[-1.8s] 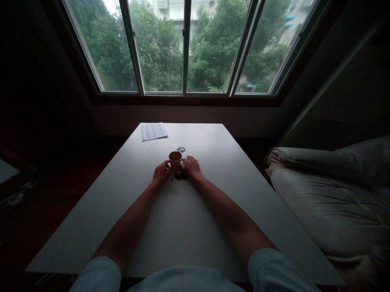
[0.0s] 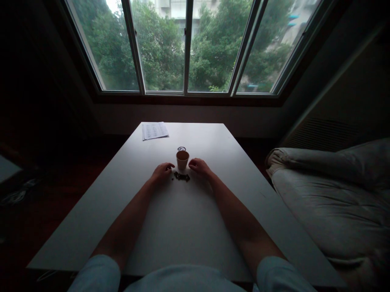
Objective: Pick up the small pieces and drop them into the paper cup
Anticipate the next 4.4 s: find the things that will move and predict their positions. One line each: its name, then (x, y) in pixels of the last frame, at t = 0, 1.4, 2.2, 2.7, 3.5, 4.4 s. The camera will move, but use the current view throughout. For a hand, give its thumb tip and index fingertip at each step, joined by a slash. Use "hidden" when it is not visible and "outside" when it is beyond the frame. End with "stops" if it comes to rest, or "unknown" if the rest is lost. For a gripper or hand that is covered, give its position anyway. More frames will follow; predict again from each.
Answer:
left hand: (170, 170)/(175, 167) (182, 177)/(180, 172) (176, 175)/(178, 172) (178, 175)/(178, 173) (177, 168)/(178, 168) (174, 165)/(175, 165)
right hand: (190, 167)/(190, 166) (191, 163)/(191, 163) (191, 158)/(189, 157) (191, 158)/(188, 158) (189, 164)/(188, 164) (189, 164)/(188, 165)

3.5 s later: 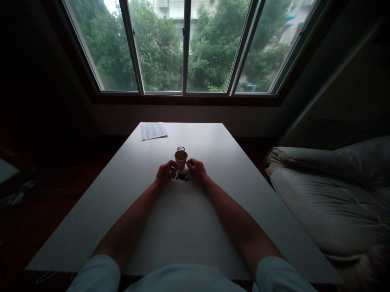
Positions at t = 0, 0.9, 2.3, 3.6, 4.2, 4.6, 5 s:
small dark piece: hidden hidden (186, 173) (186, 155) (184, 156) hidden hidden
right hand: (188, 164)/(187, 164) (188, 164)/(187, 165) (188, 175)/(185, 173) (186, 156)/(185, 155) (185, 157)/(184, 156) (187, 167)/(188, 167) (185, 180)/(183, 171)

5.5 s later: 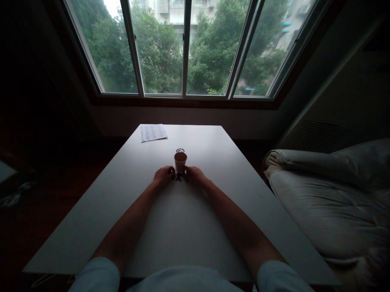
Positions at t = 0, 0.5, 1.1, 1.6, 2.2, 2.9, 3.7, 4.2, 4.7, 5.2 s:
small dark piece: hidden (185, 173) (186, 165) (189, 162) (191, 161) (191, 160) (183, 159) (182, 161) hidden hidden
right hand: (185, 175)/(183, 172) (185, 174)/(183, 172) (187, 165)/(187, 165) (189, 164)/(189, 163) (191, 163)/(191, 161) (192, 162)/(191, 160) (186, 165)/(182, 158) (185, 166)/(181, 161) (188, 165)/(186, 166) (187, 182)/(185, 177)

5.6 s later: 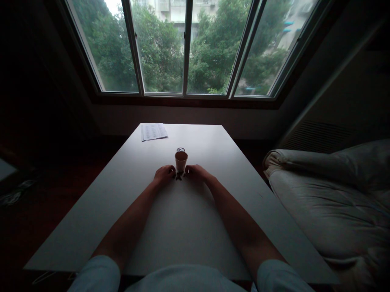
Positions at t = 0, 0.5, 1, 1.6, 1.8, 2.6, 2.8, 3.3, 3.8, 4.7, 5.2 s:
small dark piece: (186, 172) (189, 166) (190, 158) (187, 155) (186, 155) hidden hidden hidden hidden hidden hidden
right hand: (188, 175)/(187, 174) (190, 166)/(191, 165) (194, 159)/(191, 156) (189, 156)/(186, 154) (188, 156)/(186, 153) (191, 162)/(188, 162) (190, 166)/(188, 167) (191, 175)/(188, 175) (190, 173)/(188, 172) (192, 171)/(191, 170) (193, 170)/(194, 169)

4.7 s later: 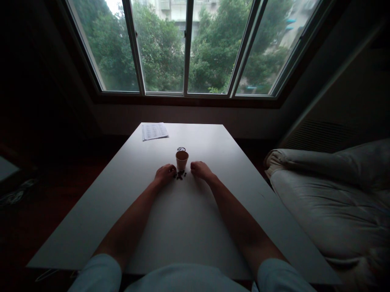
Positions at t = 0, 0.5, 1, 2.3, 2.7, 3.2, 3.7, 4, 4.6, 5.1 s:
small dark piece: (191, 170) (192, 169) (192, 168) (190, 154) (190, 153) hidden hidden hidden hidden hidden
small dark piece: hidden hidden hidden hidden hidden (174, 167) (173, 164) (177, 164) (176, 159) (181, 157)
left hand: (175, 171)/(176, 171) (173, 170)/(175, 170) (171, 170)/(175, 169) (174, 172)/(176, 170) (174, 171)/(176, 169) (173, 169)/(175, 168) (172, 166)/(174, 164) (177, 166)/(178, 165) (177, 164)/(178, 155) (181, 170)/(183, 157)
right hand: (193, 170)/(192, 170) (194, 170)/(195, 168) (194, 169)/(194, 169) (190, 154)/(190, 155) (191, 153)/(190, 154) (195, 160)/(194, 161) (191, 164)/(190, 164) stops

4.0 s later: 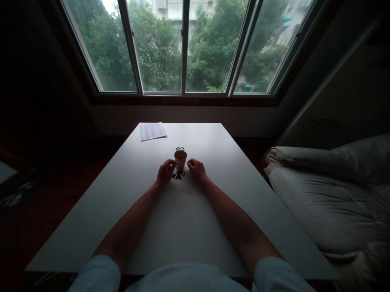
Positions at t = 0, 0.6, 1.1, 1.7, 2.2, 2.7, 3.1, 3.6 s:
small dark piece: (175, 164) (174, 159) (179, 157) hidden hidden hidden hidden hidden
left hand: (175, 166)/(176, 165) (175, 164)/(176, 155) (179, 170)/(181, 156) (180, 170)/(182, 157) (173, 165)/(173, 159) (175, 171)/(178, 170) (178, 173)/(180, 171) (175, 171)/(177, 170)
right hand: (188, 163)/(188, 164) (188, 163)/(187, 164) (188, 164)/(187, 164) (188, 165)/(187, 165) (188, 171)/(183, 169) (186, 172)/(181, 170) stops

